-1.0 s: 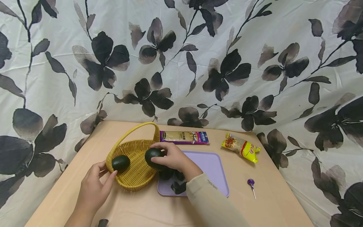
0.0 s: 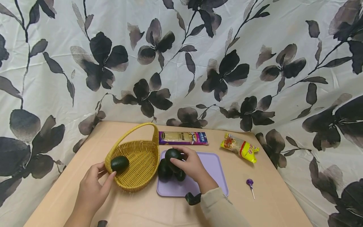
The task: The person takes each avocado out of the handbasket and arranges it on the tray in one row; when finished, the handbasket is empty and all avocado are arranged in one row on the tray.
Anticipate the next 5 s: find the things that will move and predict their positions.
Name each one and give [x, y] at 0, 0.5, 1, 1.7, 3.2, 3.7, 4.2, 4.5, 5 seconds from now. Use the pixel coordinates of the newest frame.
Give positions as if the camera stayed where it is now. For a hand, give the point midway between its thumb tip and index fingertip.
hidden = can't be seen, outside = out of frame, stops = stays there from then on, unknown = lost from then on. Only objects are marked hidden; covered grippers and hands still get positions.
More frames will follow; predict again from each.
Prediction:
dark green avocado: [174, 159] [185, 158] [191, 160] [194, 168] [192, 170] stops
right hand: [169, 154] [182, 153] [189, 155] [193, 162] [196, 158] [190, 154] [180, 151] [174, 150] [167, 147]

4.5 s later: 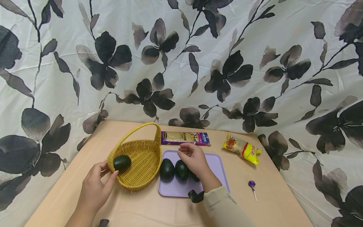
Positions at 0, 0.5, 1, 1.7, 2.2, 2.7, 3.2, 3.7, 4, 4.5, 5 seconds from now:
right hand: [177, 150] [170, 147] [161, 146] [146, 148] [138, 150] [129, 153] [124, 156] [121, 158] [121, 159] [121, 159] [117, 161]

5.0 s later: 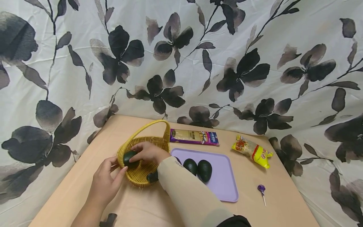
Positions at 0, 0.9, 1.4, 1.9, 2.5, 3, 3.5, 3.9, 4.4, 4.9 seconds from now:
dark green avocado: [131, 160] [131, 158] [133, 156] [138, 151] [146, 149] [156, 154] [169, 158] [182, 155] [196, 156] [209, 158]
right hand: [127, 157] [124, 160] [125, 156] [129, 148] [136, 144] [148, 148] [164, 155] [176, 151] [191, 152] [204, 153]

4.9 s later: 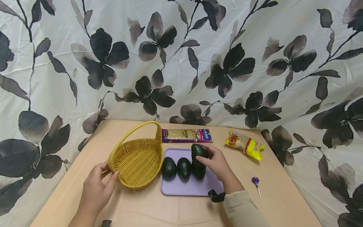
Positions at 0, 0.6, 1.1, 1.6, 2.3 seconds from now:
dark green avocado: [200, 155] [209, 158] [212, 161] [213, 166] [214, 168]
right hand: [196, 151] [205, 154] [209, 157] [211, 161] [210, 163]

